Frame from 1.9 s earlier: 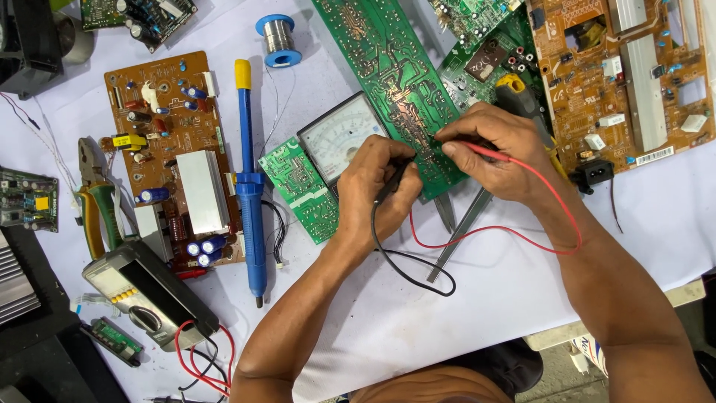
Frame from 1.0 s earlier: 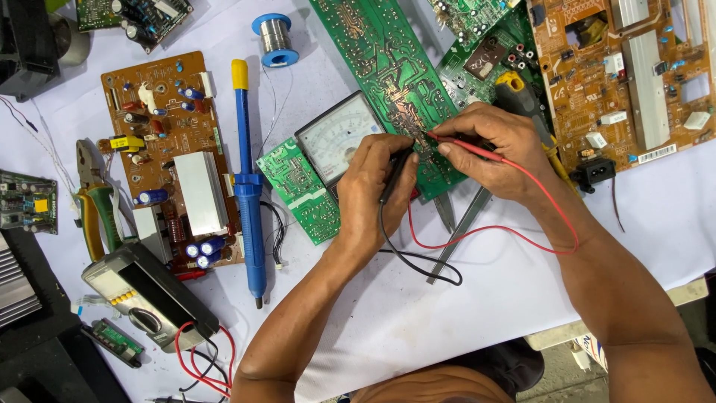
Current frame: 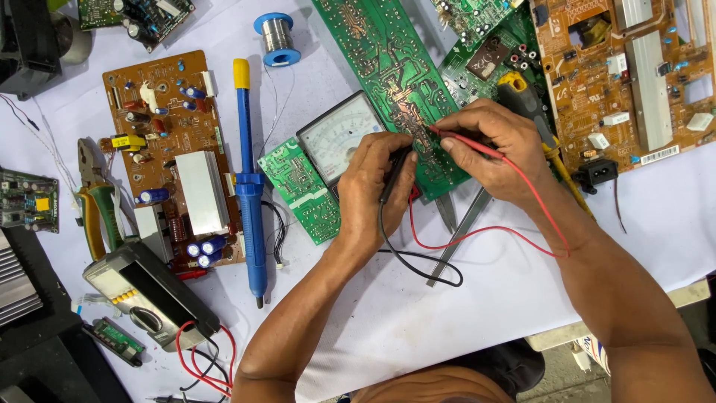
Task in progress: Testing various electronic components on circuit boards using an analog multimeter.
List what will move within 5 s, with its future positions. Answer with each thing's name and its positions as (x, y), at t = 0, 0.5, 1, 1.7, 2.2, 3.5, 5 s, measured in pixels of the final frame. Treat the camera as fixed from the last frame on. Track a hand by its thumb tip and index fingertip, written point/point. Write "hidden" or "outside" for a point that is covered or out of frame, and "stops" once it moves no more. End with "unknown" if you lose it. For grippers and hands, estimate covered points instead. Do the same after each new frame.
left hand: (412, 152)/(410, 137) (412, 151)/(411, 137) (414, 153)/(413, 139) (412, 151)/(411, 137) (417, 149)/(417, 134) (407, 155)/(408, 146) (409, 160)/(411, 153)

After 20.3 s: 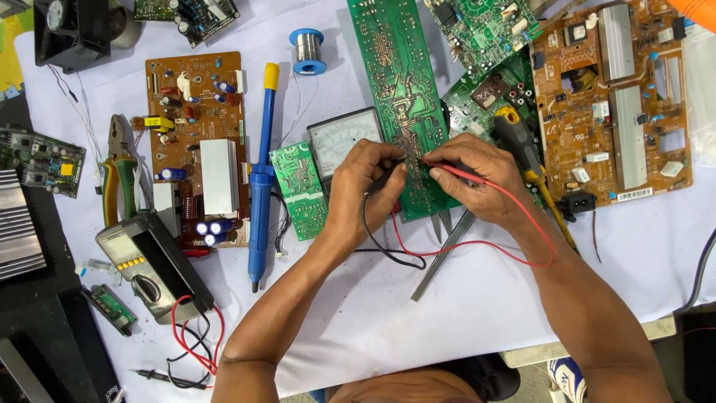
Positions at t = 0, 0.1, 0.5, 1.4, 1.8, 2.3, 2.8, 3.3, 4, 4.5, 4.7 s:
red multimeter probe: (454, 171) (456, 170) (460, 157) (454, 169) stops
black multimeter probe: (380, 181) (398, 195) (392, 214) (396, 211) (395, 212) stops
left hand: (400, 166)/(401, 153) (417, 178)/(416, 162) (413, 189)/(410, 179) (408, 181)/(406, 172) stops

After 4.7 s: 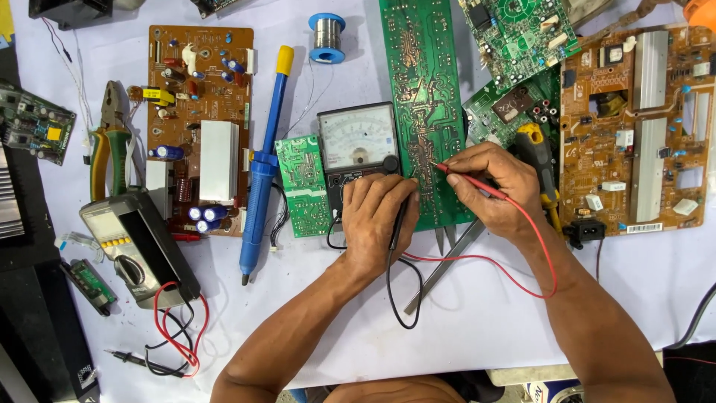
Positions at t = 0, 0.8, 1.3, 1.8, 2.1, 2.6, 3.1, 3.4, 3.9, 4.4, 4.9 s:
red multimeter probe: (471, 180) (473, 183) (469, 179) (474, 187) (473, 180) (468, 179) (471, 175) (464, 174) (450, 176) stops
black multimeter probe: (398, 224) (401, 229) (400, 227) (401, 229) (401, 228) (399, 224) (402, 227) (400, 226) (402, 219) (405, 215) (406, 209)
left hand: (417, 191)/(418, 183) (422, 196)/(425, 191) (420, 193)/(424, 187) (422, 198)/(426, 193) (420, 195)/(424, 189) (415, 191)/(417, 180) (419, 192)/(424, 184) (416, 191)/(420, 183) (415, 182)/(420, 174) (414, 177)/(418, 167) (415, 172)/(419, 161)
right hand: (450, 175)/(452, 170) (450, 180)/(450, 174) (448, 176)/(449, 169) (450, 184)/(453, 180) (449, 178)/(451, 171) (449, 175)/(450, 165) (453, 172)/(453, 163) (446, 172)/(444, 164) (434, 175)/(428, 163) (432, 175)/(427, 163) (432, 171)/(425, 151)

